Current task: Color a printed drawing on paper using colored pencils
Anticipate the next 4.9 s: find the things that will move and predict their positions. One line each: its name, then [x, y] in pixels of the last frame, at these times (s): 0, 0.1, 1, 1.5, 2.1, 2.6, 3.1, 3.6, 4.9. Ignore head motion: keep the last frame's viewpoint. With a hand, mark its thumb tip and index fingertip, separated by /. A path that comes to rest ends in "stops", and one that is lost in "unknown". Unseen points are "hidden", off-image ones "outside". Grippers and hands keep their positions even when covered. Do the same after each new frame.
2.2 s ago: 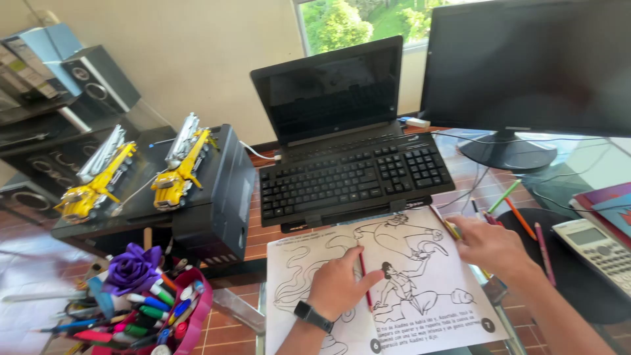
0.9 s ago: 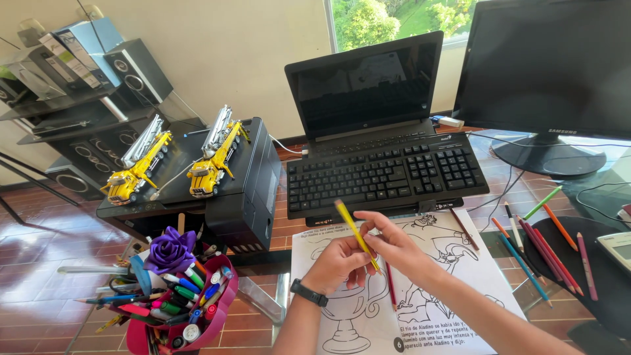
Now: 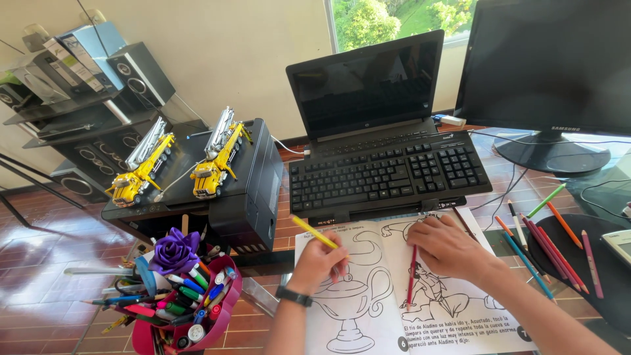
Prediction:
yellow colored pencil: [317, 235] [308, 245] [321, 254] stops
red colored pencil: [411, 275] [419, 287] [443, 264] stops
left hand: [347, 250]/[343, 252] [337, 260]/[330, 260] [344, 259]/[337, 262] [341, 262]/[333, 264] [340, 258]/[332, 262] stops
right hand: [419, 246]/[411, 248] [402, 252]/[393, 237] [361, 287]/[356, 251] stops

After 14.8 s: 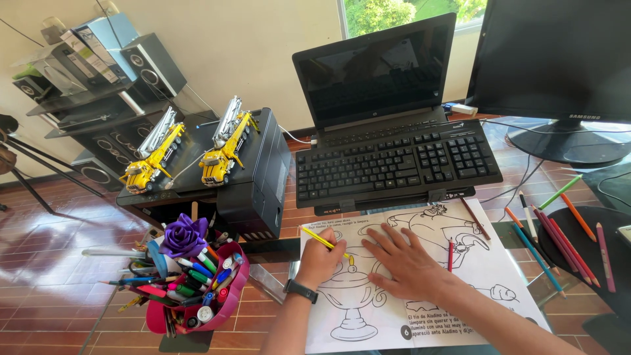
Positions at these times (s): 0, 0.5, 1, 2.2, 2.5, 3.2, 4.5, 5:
right hand: [369, 276]/[363, 242] [378, 283]/[370, 249] [380, 291]/[371, 254] [376, 292]/[369, 252] [369, 286]/[360, 245] stops

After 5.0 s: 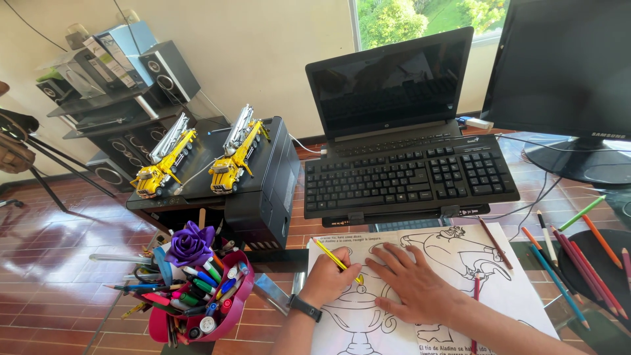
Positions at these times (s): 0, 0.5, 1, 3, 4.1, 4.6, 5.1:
yellow colored pencil: [336, 259] [334, 256] [335, 256] hidden hidden hidden [422, 279]
small metal pencil sharpener: hidden hidden hidden hidden hidden outside [492, 262]
right hand: [375, 300]/[367, 262] [374, 300]/[366, 262] [374, 300]/[367, 262] outside outside outside/[615, 219] [502, 251]/[460, 220]

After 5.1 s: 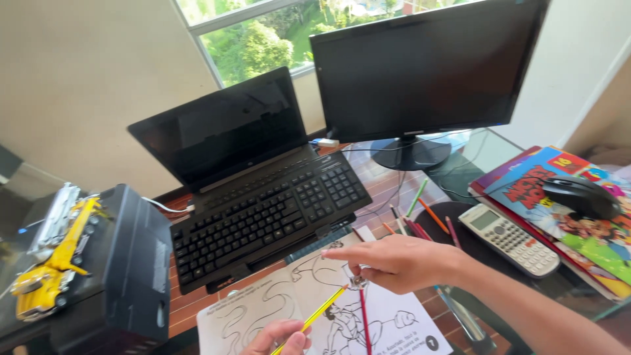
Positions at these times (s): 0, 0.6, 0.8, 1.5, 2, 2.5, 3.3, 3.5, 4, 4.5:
yellow colored pencil: [313, 319] [311, 336] [312, 343] [305, 349] [300, 342] [285, 311] [282, 301] [284, 313] [284, 303] [287, 296]
small metal pencil sharpener: [357, 282] [320, 293] [313, 294] [295, 309] [291, 291] [249, 286] [249, 295] [251, 299] [256, 294] [254, 303]
left hand: [302, 334]/[306, 326] outside/[313, 340] outside/[317, 332] [300, 312]/[300, 311] [296, 288]/[300, 294] [249, 292]/[255, 289] [250, 296]/[265, 291] [250, 305]/[267, 300] [258, 297]/[269, 292] [258, 304]/[267, 298]
right hand: [362, 269]/[323, 251] [324, 281]/[281, 258] [315, 282]/[274, 256] [289, 299]/[255, 276] [292, 284]/[261, 254] [289, 326]/[275, 294] [295, 312]/[286, 312] [295, 326]/[290, 345] [295, 316]/[276, 296] [301, 300]/[282, 289]

